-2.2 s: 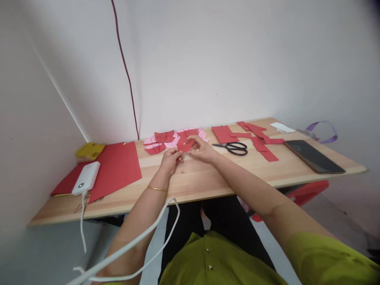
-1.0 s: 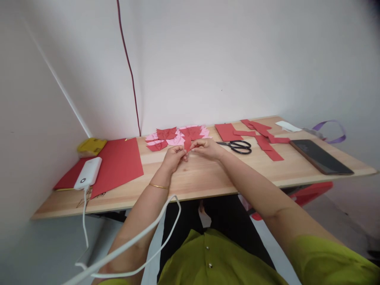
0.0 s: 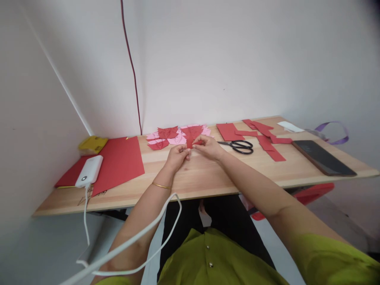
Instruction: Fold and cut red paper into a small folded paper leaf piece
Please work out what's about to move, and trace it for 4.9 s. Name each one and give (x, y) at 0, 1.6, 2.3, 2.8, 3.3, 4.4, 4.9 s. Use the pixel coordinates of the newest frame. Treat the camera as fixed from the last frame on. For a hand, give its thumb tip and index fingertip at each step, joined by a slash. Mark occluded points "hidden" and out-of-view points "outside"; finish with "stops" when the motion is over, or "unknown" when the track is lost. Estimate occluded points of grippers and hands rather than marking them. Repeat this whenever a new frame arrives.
small folded red paper piece: (190, 143) (192, 145) (195, 147) (194, 148) (193, 150) (192, 147) (195, 147)

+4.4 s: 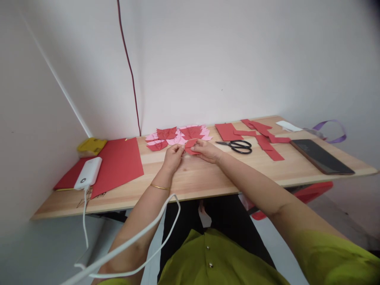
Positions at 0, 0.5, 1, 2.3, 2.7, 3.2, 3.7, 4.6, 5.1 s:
right hand: (191, 149)/(190, 144) (190, 148)/(190, 152) (189, 148)/(190, 150) (191, 148)/(191, 145) (190, 150)/(189, 147) stops

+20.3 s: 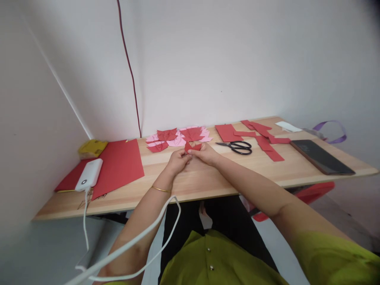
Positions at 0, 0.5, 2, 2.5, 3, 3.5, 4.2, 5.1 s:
left hand: (192, 156)/(191, 158) (191, 152)/(188, 154) (189, 151)/(188, 152) (190, 152)/(189, 153) (189, 151)/(188, 152) (189, 151)/(187, 152) stops
right hand: (189, 152)/(192, 152) (189, 149)/(188, 147) (191, 143)/(190, 147) (190, 145)/(189, 149) (188, 149)/(187, 153) stops

